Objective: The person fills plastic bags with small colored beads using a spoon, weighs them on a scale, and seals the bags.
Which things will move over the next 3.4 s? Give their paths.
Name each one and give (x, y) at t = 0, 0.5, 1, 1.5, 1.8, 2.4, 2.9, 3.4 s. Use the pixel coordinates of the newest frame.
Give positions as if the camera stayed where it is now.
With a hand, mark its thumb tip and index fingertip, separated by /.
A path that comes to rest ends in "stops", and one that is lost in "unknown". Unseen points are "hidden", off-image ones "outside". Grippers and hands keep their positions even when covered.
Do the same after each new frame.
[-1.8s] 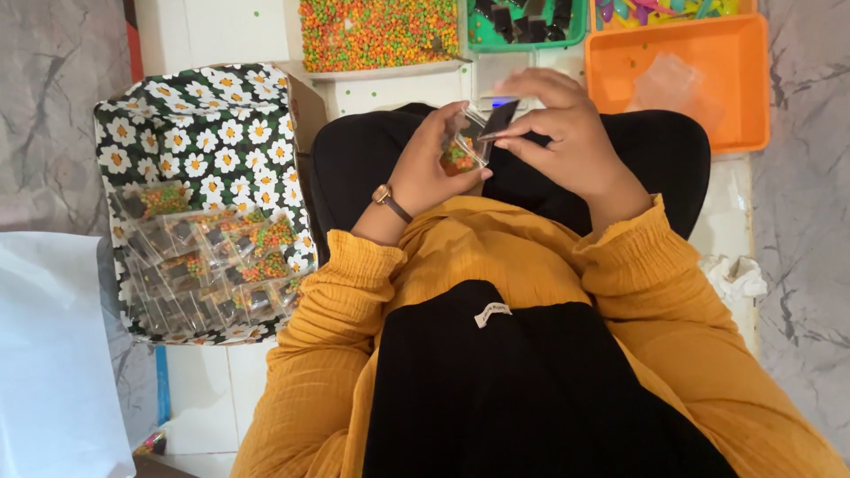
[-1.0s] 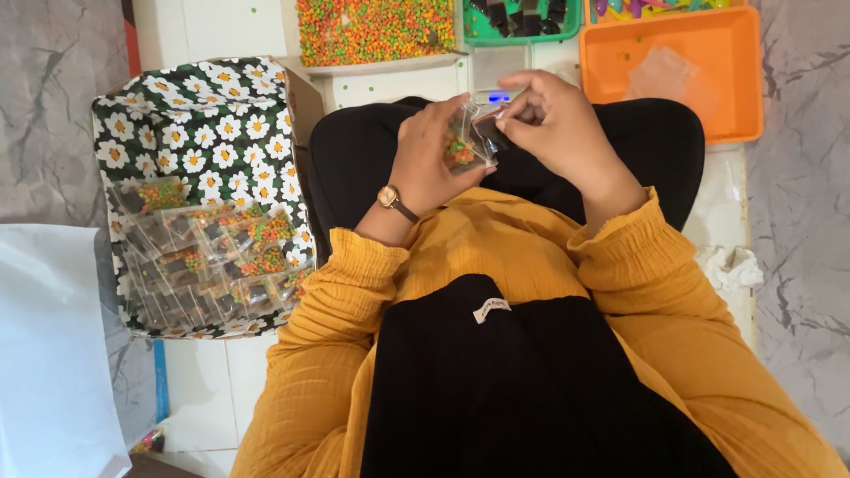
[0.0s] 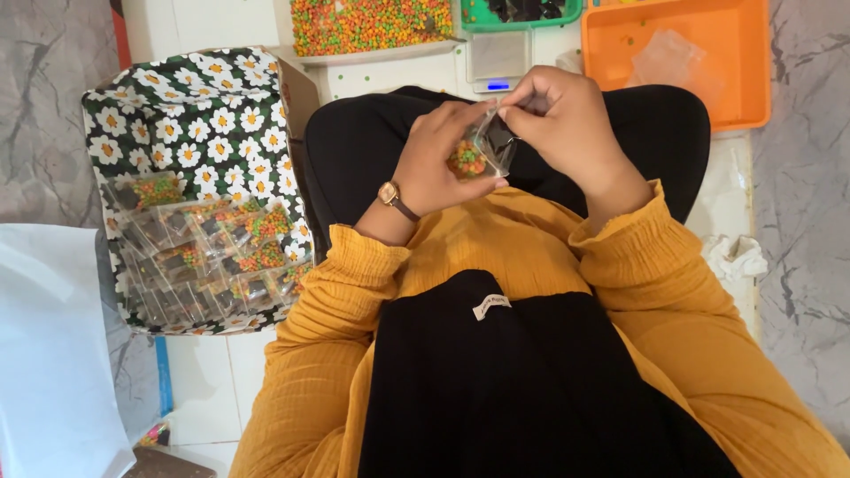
clear plastic bag with colored beads: (475, 147) (473, 142) (467, 130) (468, 124) (480, 127) (487, 144) (486, 143) (479, 137)
small dark sachet: (497, 137) (481, 137) (467, 129) (467, 126) (468, 127) (488, 138) (486, 137) (488, 130)
left hand: (506, 184)/(495, 103) (509, 166)/(491, 101) (496, 144)/(456, 94) (499, 144)/(449, 100) (497, 145)/(461, 81) (479, 124)/(483, 121) (477, 124)/(484, 121) (454, 116)/(457, 110)
right hand: (505, 108)/(504, 110) (480, 136)/(479, 127) (478, 146)/(482, 134) (465, 149)/(459, 129) (497, 115)/(498, 98) (490, 121)/(493, 125) (492, 119)/(497, 123) (512, 106)/(515, 108)

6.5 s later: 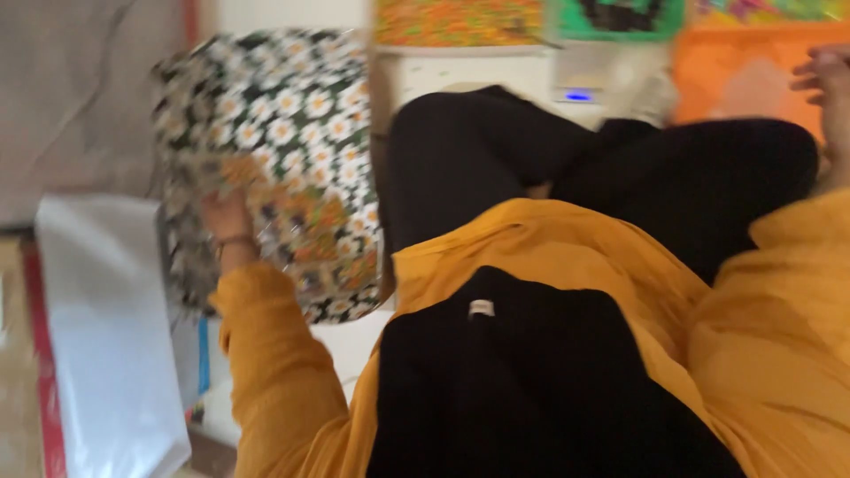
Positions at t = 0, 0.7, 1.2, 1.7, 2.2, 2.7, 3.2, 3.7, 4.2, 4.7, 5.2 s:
clear plastic bag with colored beads: (231, 173) (215, 198) stops
clear plastic zip bag: hidden (758, 122) (758, 122) (773, 117) (831, 92) (577, 158) (525, 221) (498, 230) (552, 202) (549, 224) (558, 230)
left hand: (233, 184)/(210, 189) (420, 139)/(422, 136) (430, 137)/(433, 137) (440, 134)/(441, 136) (429, 147)/(432, 142) (589, 252)/(534, 144) (618, 299)/(560, 218) (614, 298)/(621, 236) (493, 229)/(508, 239) (497, 224)/(501, 235) (591, 287)/(623, 219)
right hand: (826, 56)/(810, 51) (759, 151)/(761, 143) (758, 122)/(777, 107) (777, 127)/(764, 125) outside (644, 152)/(656, 154) (565, 239)/(555, 242) (573, 270)/(565, 260) (634, 270)/(632, 248) (634, 289)/(629, 268) (609, 279)/(620, 268)

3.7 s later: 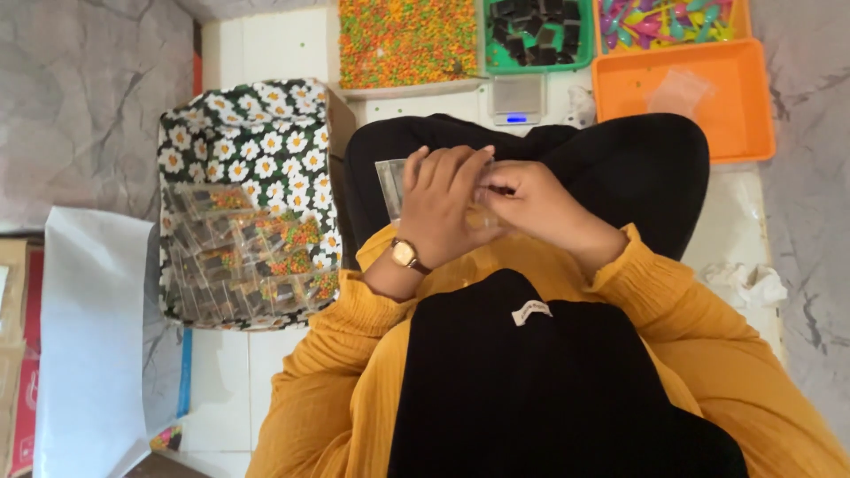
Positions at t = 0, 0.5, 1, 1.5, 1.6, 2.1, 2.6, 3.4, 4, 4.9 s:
clear plastic zip bag: (432, 190) (475, 164) (473, 182) (482, 189) (486, 186) (448, 130) (424, 122) (461, 126) (464, 126) (436, 119)
small purple plastic spoon: hidden hidden hidden hidden hidden hidden hidden (659, 9) (503, 92) (429, 107)
left hand: (512, 222)/(493, 151) (410, 169)/(427, 183) (411, 163)/(420, 177) (500, 222)/(505, 150) (505, 213)/(512, 146) (482, 128)/(458, 90) (455, 112)/(427, 82) (488, 122)/(465, 82) (483, 136)/(453, 82) (451, 124)/(411, 73)
right hand: (472, 196)/(466, 188) (511, 182)/(508, 165) (509, 195)/(505, 180) (493, 192)/(505, 187) (499, 184)/(508, 179) (579, 70)/(574, 57) (617, 61)/(630, 64) (671, 22)/(668, 29) (529, 81)/(523, 82) (499, 83)/(486, 56)

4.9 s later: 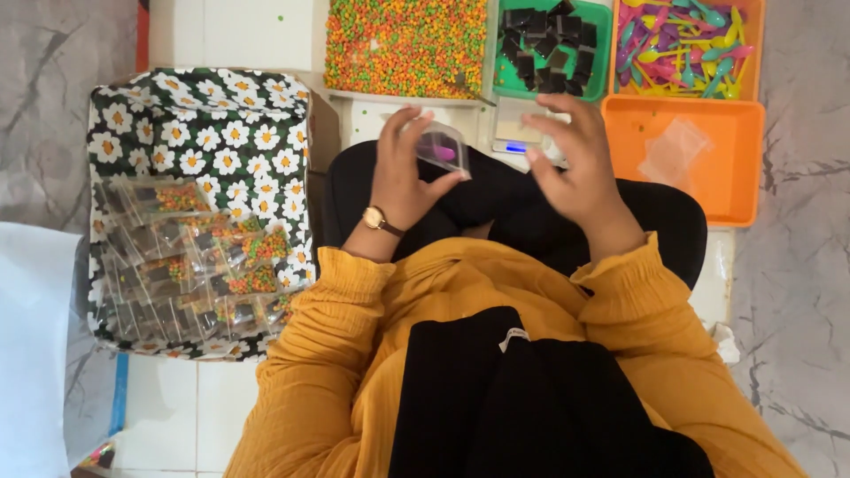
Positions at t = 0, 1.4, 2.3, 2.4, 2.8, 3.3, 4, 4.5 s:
clear plastic zip bag: (442, 150) (423, 82) (418, 76) (416, 76) (411, 76) (416, 69) stops
small purple plastic spoon: (444, 153) (415, 79) (409, 74) (409, 75) (404, 75) (405, 64) stops
metal spoon: (473, 93) hidden (456, 60) (416, 65) (423, 73) (467, 80) outside (487, 46)
left hand: (464, 172)/(429, 116) (458, 96)/(405, 54) (448, 85)/(395, 49) (445, 83)/(391, 49) (441, 82)/(387, 48) (445, 80)/(393, 43) (444, 82)/(399, 47) (442, 82)/(399, 45)
right hand: (531, 149)/(523, 117) (396, 87)/(390, 87) (450, 97)/(450, 100) (454, 98)/(454, 102) (439, 104)/(441, 110) (483, 75)/(486, 75) (507, 20)/(495, 7) (516, 66)/(508, 58)

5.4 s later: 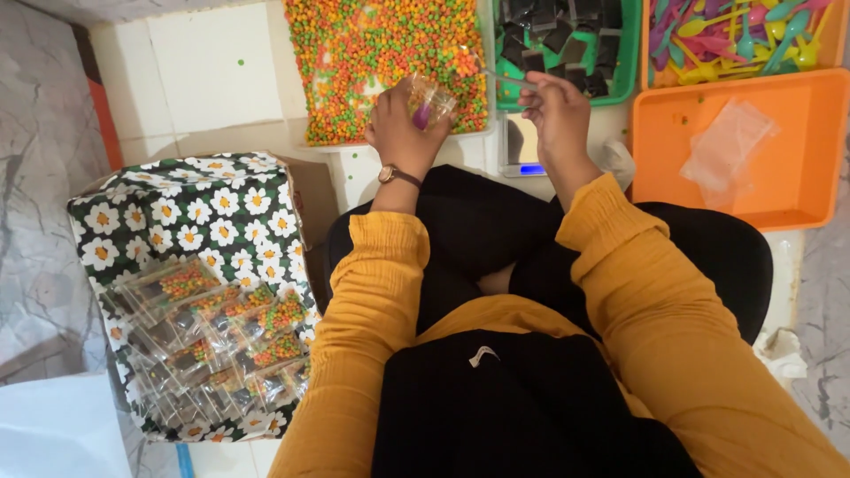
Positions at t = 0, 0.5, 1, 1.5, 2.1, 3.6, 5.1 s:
clear plastic zip bag: (428, 104) (430, 91) (401, 98) (407, 99) (436, 102) (431, 95) (409, 94)
small purple plastic spoon: (422, 116) (424, 104) (407, 94) (410, 99) (431, 109) (430, 93) (415, 85)
metal spoon: (491, 73) (462, 77) (482, 98) (482, 109) (479, 89) (500, 77) (487, 113)
left hand: (454, 116)/(410, 79) (455, 103)/(404, 65) (430, 97)/(372, 69) (436, 101)/(380, 69) (464, 115)/(416, 69) (457, 108)/(414, 69) (437, 98)/(381, 70)
right hand: (541, 84)/(528, 75) (505, 105)/(494, 89) (516, 109)/(507, 102) (525, 109)/(514, 110) (521, 104)/(510, 99) (548, 89)/(532, 84) (526, 112)/(511, 107)

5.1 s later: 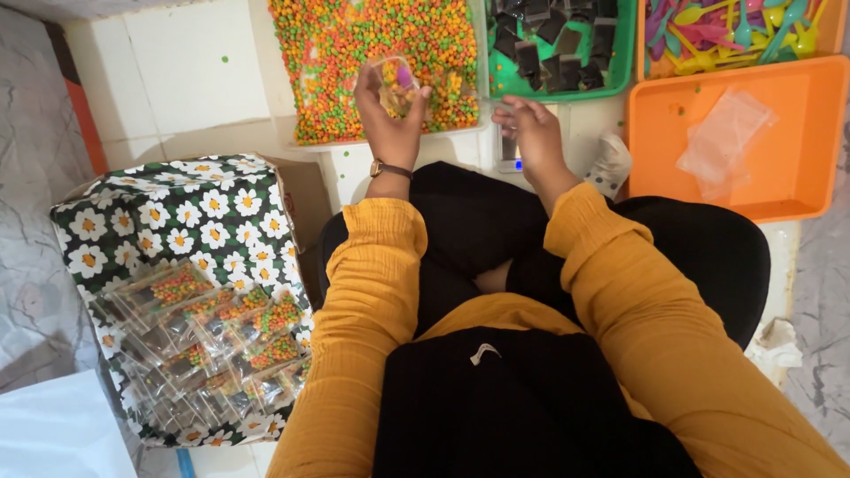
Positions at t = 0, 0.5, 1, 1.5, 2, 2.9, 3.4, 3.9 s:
clear plastic zip bag: (397, 86) (417, 85) (406, 83) (401, 84) (418, 86) (419, 90) (465, 124) (479, 120)
small purple plastic spoon: (404, 77) (422, 82) (417, 71) (410, 72) (425, 80) hidden hidden hidden
metal spoon: (478, 105) (471, 71) (476, 61) (474, 112) (486, 67) (472, 117) hidden hidden
left hand: (426, 90)/(368, 62) (445, 98)/(397, 58) (428, 90)/(383, 62) (428, 92)/(375, 61) (444, 100)/(402, 62) (445, 101)/(401, 67) (488, 143)/(472, 99) (497, 159)/(445, 70)
right hand: (518, 104)/(503, 98) (511, 93)/(499, 82) (514, 96)/(506, 78) (513, 112)/(498, 111) (538, 79)/(524, 72) (487, 120)/(495, 87) (479, 124)/(478, 107) (499, 110)/(501, 108)

